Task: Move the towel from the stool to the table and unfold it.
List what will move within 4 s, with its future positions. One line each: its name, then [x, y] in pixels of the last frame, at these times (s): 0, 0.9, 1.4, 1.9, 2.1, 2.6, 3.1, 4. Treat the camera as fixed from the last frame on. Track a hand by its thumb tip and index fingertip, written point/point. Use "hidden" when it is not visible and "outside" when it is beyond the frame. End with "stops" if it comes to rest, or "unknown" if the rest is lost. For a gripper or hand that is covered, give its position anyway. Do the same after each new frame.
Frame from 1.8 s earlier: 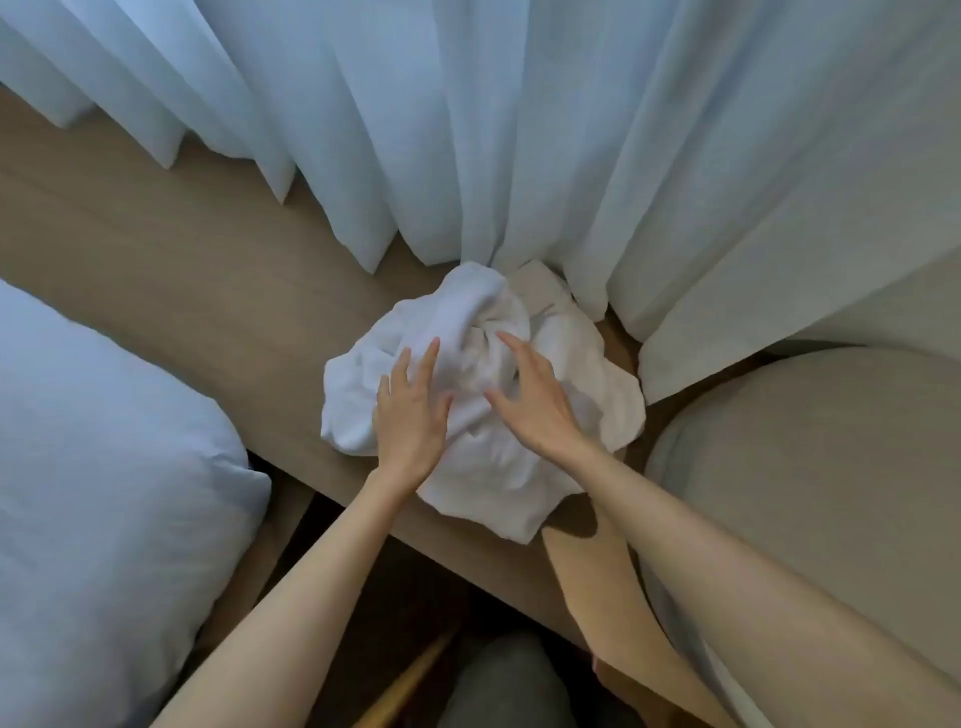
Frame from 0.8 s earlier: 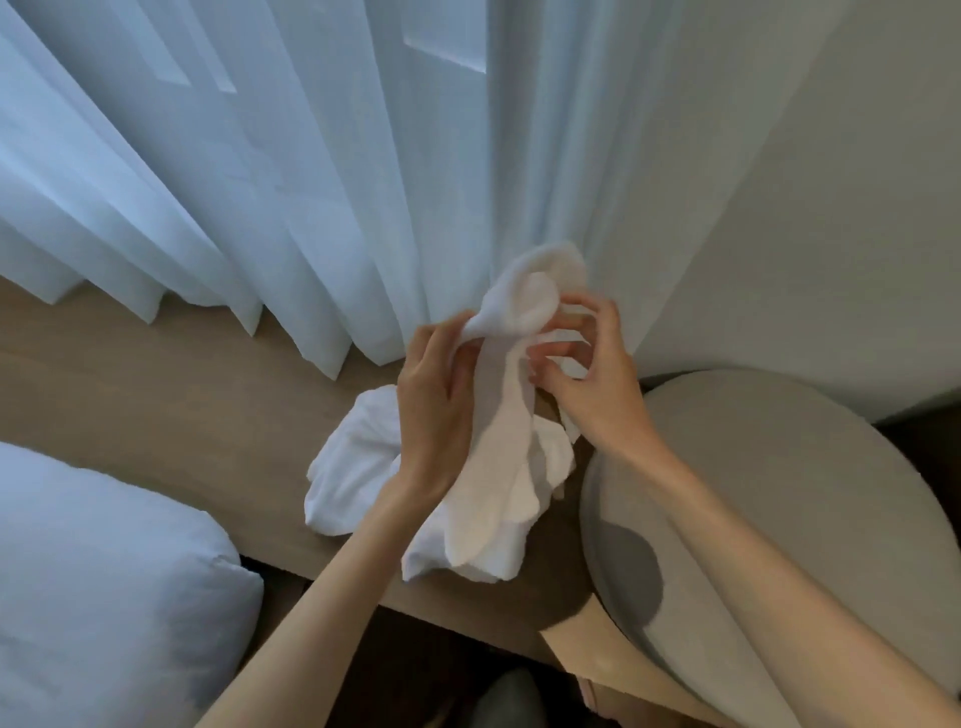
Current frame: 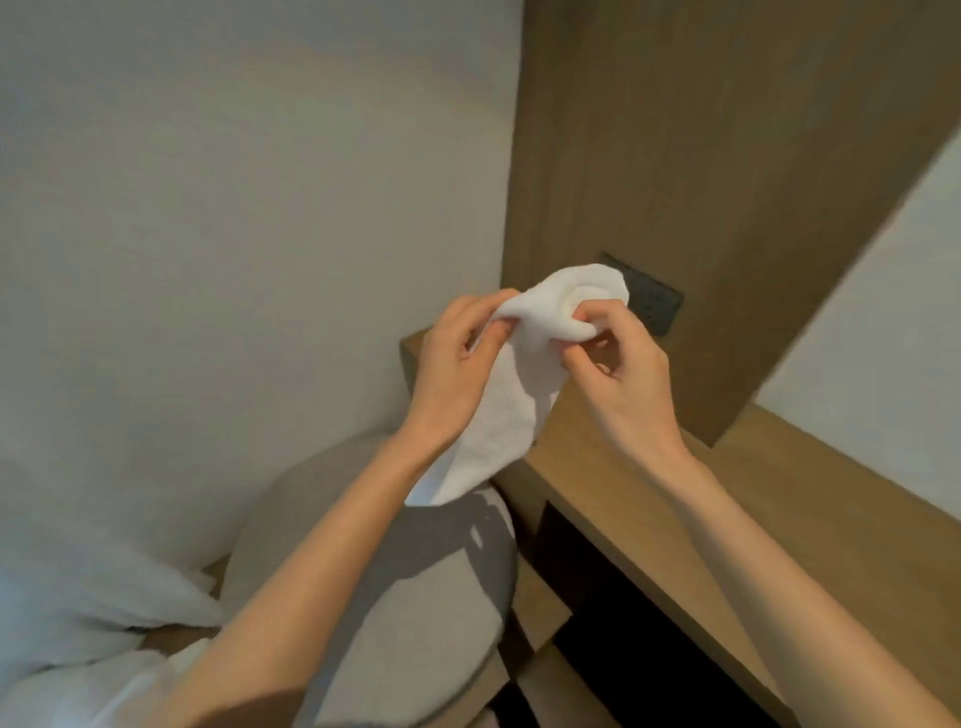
small white towel: [514, 378] [787, 573] [818, 592] stops
left hand: [507, 316]/[527, 294] [768, 625]/[790, 580] [700, 532]/[706, 491] [272, 638]/[276, 592] outside/[113, 684] outside outside outside
right hand: [567, 343]/[564, 328] [873, 591]/[916, 531] [760, 562]/[752, 526] [369, 613]/[365, 573] [230, 663]/[222, 628] outside outside outside

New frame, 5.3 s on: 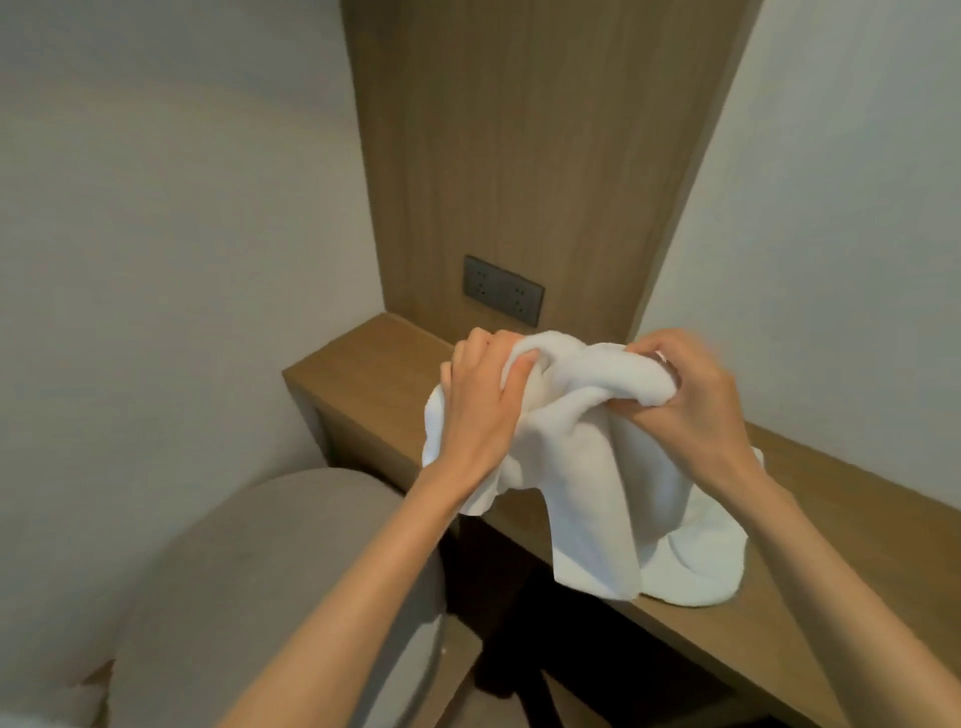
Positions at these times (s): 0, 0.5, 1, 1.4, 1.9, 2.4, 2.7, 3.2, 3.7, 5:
white hand towel: [571, 443] [674, 482] [675, 465] [705, 447] [783, 487] stops
left hand: [523, 348]/[530, 359] [641, 460]/[641, 402] [644, 515]/[630, 452] [673, 487]/[654, 439] [639, 481]/[619, 433] [332, 669]/[297, 598] outside outside outside outside
right hand: [599, 390]/[620, 364] [708, 476]/[738, 421] [681, 540]/[701, 473] [711, 517]/[714, 457] [677, 476]/[666, 441] [395, 621]/[374, 571] outside/[118, 726] outside outside outside

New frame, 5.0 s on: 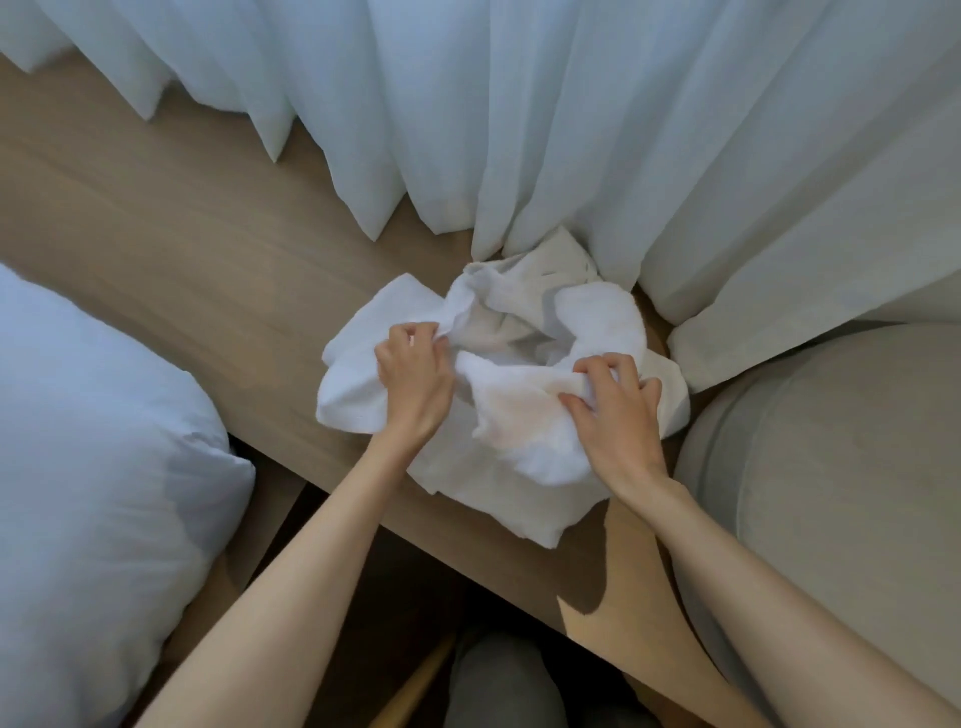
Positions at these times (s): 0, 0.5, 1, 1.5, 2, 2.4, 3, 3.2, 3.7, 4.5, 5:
large white towel: [503, 383] outside hidden hidden hidden hidden hidden hidden hidden hidden hidden
left hand: [435, 334]/[436, 331] outside unknown
right hand: [566, 386]/[572, 363] outside unknown

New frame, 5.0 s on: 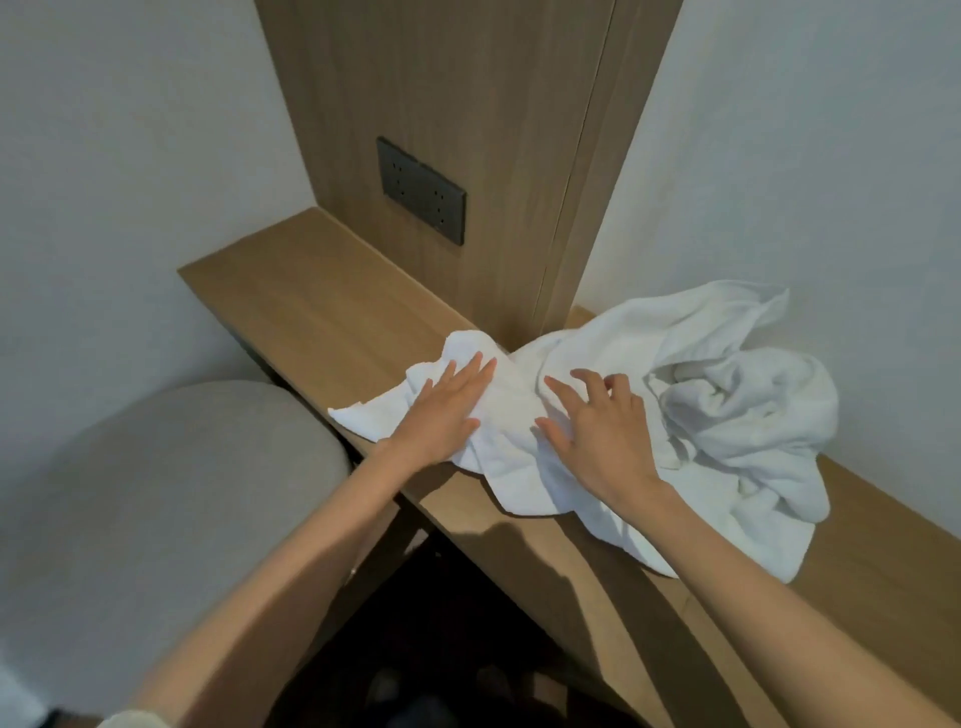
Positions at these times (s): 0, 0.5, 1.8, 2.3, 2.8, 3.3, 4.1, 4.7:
white hand towel with label: outside outside outside outside outside outside outside [407, 369]
left hand: [476, 414]/[491, 358] [310, 500]/[291, 425] outside outside outside outside outside [306, 287]/[320, 237]
right hand: [541, 415]/[551, 379] [375, 489]/[366, 448] outside outside outside outside outside [506, 299]/[512, 288]

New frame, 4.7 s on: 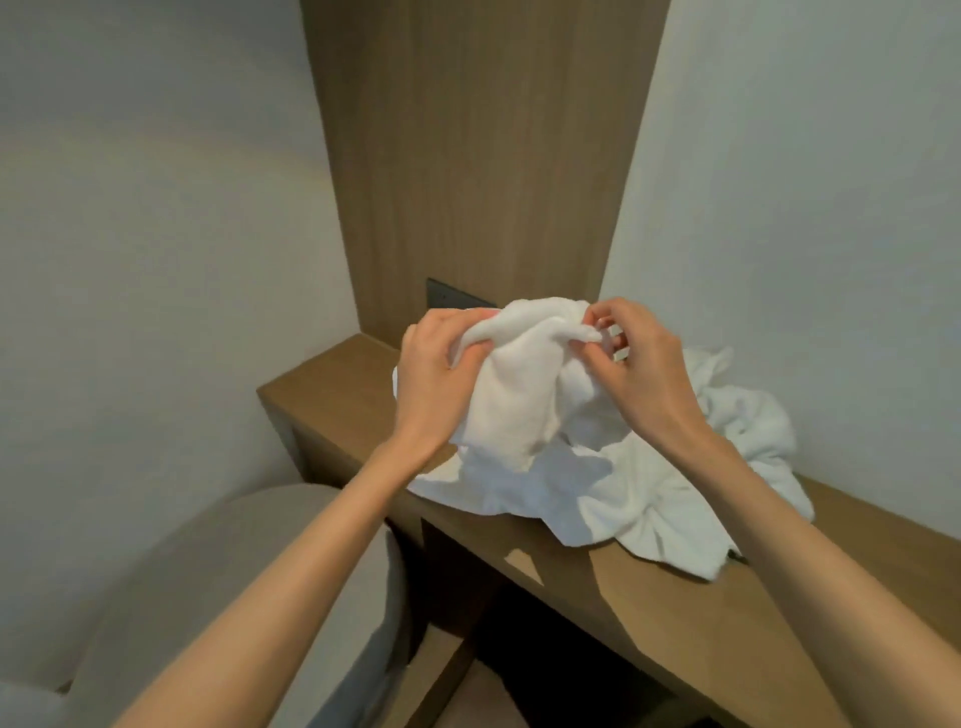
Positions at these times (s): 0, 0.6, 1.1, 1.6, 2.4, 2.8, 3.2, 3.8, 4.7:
large white towel: [646, 488] [646, 488] [646, 488] [665, 452] [482, 472] [424, 439] [421, 426] stops
white hand towel with label: [526, 383] [658, 416] [663, 413] [653, 436] [493, 423] [437, 386] [429, 381] [416, 378] [654, 394]
left hand: [483, 340]/[503, 312] [622, 423]/[620, 383] [663, 446]/[614, 390] [623, 468]/[608, 414] [443, 421]/[458, 387] [407, 374]/[391, 365] [391, 375]/[388, 370] [392, 356]/[393, 358] [653, 416]/[648, 377]
right hand: [577, 337]/[580, 331] [674, 447]/[678, 406] [678, 407]/[710, 370] [686, 432]/[691, 423] [506, 466]/[534, 420] [448, 420]/[477, 380] [456, 390]/[471, 377] [444, 350]/[447, 354] [768, 321]/[763, 319]

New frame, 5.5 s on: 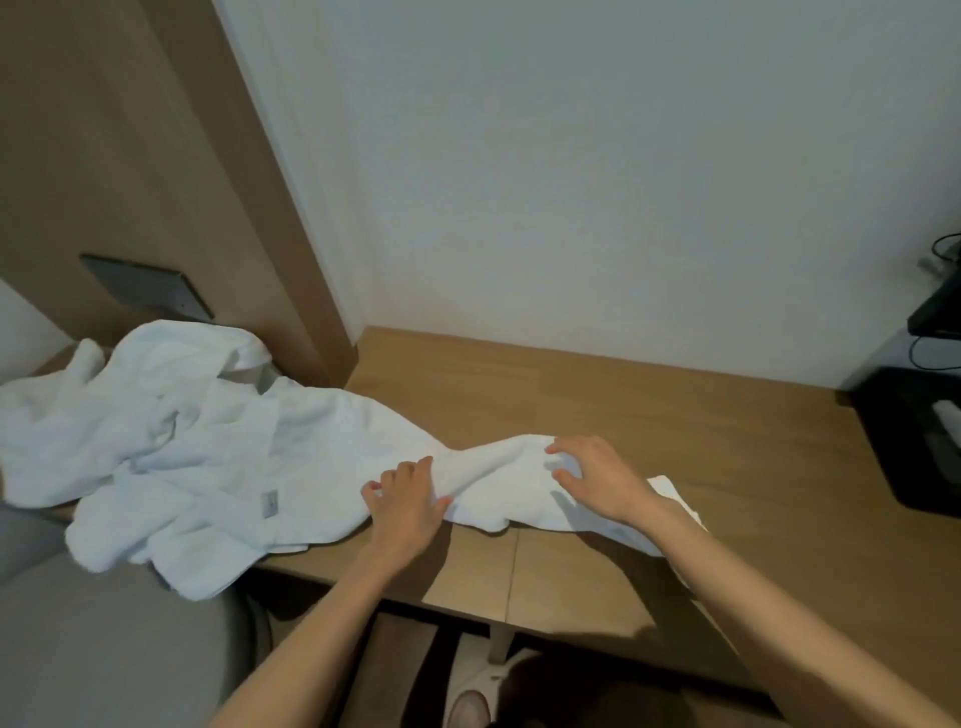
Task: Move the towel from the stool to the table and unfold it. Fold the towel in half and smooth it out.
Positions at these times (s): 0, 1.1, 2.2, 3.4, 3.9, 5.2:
white hand towel with label: [451, 477] [466, 451] [610, 242] [567, 478] [560, 477] [549, 484]
left hand: [445, 488]/[426, 451] [406, 416]/[411, 411] [423, 129]/[446, 117] [388, 538]/[391, 476] [368, 503]/[368, 495] [519, 487]/[510, 459]
right hand: [553, 463]/[545, 440] [528, 448]/[554, 440] [884, 193]/[849, 168] [632, 595]/[631, 546] [526, 575]/[515, 532] [688, 512]/[682, 491]

